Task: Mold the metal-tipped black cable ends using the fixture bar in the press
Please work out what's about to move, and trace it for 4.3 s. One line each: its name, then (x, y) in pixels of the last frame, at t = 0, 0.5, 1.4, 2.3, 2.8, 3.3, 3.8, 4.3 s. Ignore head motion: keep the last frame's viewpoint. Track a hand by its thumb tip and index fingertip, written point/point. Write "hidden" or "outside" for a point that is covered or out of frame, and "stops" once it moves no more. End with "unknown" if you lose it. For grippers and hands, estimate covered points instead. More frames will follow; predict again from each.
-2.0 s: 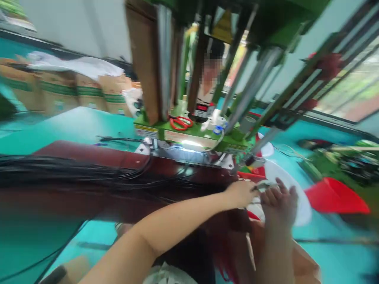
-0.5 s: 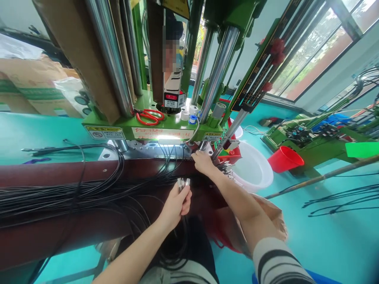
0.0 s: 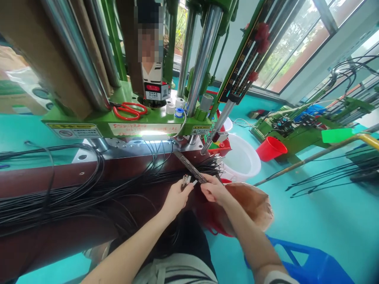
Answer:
metal fixture bar: (189, 166) (198, 163) (197, 164) (189, 167) (189, 168) (186, 168) (188, 168) (184, 171)
left hand: (194, 183)/(190, 188) (203, 185)/(198, 189) (192, 179)/(191, 184) (187, 176)/(186, 180) (193, 182)/(187, 186) (191, 181)/(186, 186) (181, 176)/(180, 185) (185, 179)/(180, 190)
right hand: (202, 183)/(196, 175) (208, 178)/(202, 171) (206, 179)/(201, 172) (201, 183)/(196, 176) (201, 182)/(197, 177) (199, 185)/(195, 177) stops

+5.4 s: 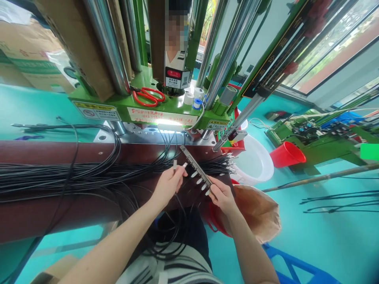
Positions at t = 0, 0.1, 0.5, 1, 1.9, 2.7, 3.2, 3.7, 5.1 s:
metal fixture bar: (196, 166) (196, 166) (194, 165) (195, 166) (195, 167) (178, 153) (177, 150) stops
bunch of metal-tipped black cables: (189, 188) (189, 188) (188, 187) (189, 187) (189, 186) (184, 169) stops
bunch of metal-tipped black cables: (171, 145) (171, 145) (171, 145) (171, 145) (171, 145) (171, 145) (171, 145) (171, 145) (168, 134)
left hand: (183, 168)/(185, 176) (187, 169)/(186, 179) (189, 169)/(186, 179) (181, 160)/(179, 169) (188, 163)/(185, 173) (162, 149)/(163, 152) (163, 148)/(163, 153) (162, 148)/(162, 153) (171, 130)/(172, 129)
right hand: (210, 184)/(205, 176) (210, 184)/(204, 176) (209, 185)/(203, 176) (211, 183)/(205, 176) (211, 187)/(206, 177) (195, 150)/(190, 150) (159, 100)/(159, 98) (168, 122)/(170, 123) unknown

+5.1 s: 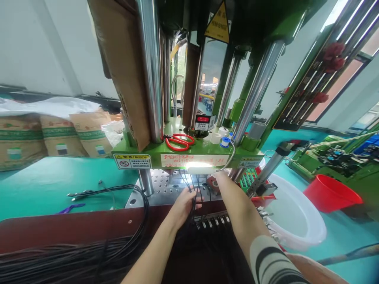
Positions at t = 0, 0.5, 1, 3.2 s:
metal fixture bar: hidden hidden (184, 186) (197, 199)
bunch of metal-tipped black cables: (216, 234) (216, 234) (216, 234) (222, 248)
bunch of metal-tipped black cables: (193, 192) (201, 202) (200, 217) (99, 200)
left hand: (198, 190)/(197, 187) (203, 194)/(205, 193) (207, 223)/(210, 235) (113, 190)/(99, 197)

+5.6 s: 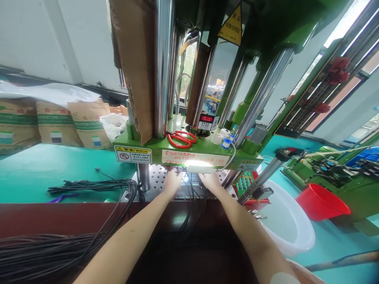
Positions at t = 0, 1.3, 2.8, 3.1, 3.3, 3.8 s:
bunch of metal-tipped black cables: (194, 186) (189, 190) (187, 183) (188, 183) (188, 184) (185, 187)
left hand: (183, 172)/(180, 171) (178, 174)/(177, 169) (186, 177)/(185, 172) (185, 179)/(186, 173) (180, 181)/(184, 174) (180, 187)/(180, 177)
right hand: (200, 172)/(202, 173) (194, 172)/(193, 172) (192, 186)/(192, 185) (190, 189)/(191, 190) (188, 191)/(188, 192) (189, 199)/(189, 199)

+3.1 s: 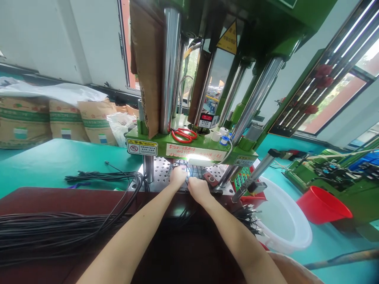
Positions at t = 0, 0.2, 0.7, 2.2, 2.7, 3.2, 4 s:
bunch of metal-tipped black cables: (189, 177) (188, 178) (186, 180) (191, 183) (187, 185) (187, 186) (191, 185)
left hand: (186, 173)/(188, 168) (182, 175)/(186, 169) (182, 180)/(181, 172) (183, 171)/(184, 167) (183, 171)/(185, 168) (184, 168)/(185, 166) (192, 171)/(188, 169)
right hand: (190, 182)/(191, 183) (189, 184)/(189, 185) (189, 190)/(190, 191) (194, 171)/(190, 168) (188, 170)/(188, 169) (190, 168)/(189, 169) (192, 170)/(192, 168)

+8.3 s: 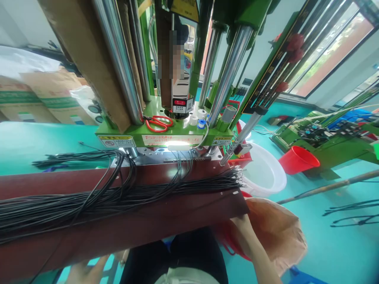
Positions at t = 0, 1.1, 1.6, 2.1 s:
left hand: (112, 241)/(104, 235) (150, 208)/(153, 206) (159, 199)/(159, 200) (191, 191)/(194, 184)

